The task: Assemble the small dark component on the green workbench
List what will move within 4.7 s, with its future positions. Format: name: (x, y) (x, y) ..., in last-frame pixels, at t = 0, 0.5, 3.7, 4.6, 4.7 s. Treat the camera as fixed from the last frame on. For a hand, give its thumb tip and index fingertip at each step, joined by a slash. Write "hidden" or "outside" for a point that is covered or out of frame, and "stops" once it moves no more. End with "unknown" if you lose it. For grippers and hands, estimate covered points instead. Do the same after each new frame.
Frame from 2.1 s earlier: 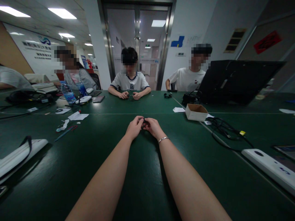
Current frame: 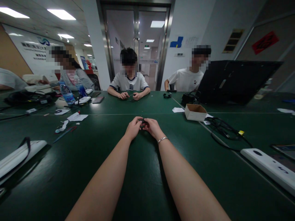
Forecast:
small dark component: (143, 122) (143, 123) hidden (152, 130) (146, 125)

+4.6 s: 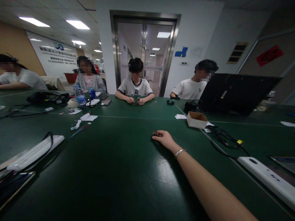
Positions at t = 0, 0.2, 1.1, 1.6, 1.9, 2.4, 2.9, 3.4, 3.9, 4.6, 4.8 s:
small dark component: (155, 134) (150, 129) stops
right hand: (152, 138)/(153, 136) (147, 132)/(148, 130) (148, 129)/(147, 127) (150, 128)/(151, 124) (150, 129)/(150, 125) (150, 129)/(150, 125) (149, 129)/(150, 125) (151, 125)/(150, 125) stops

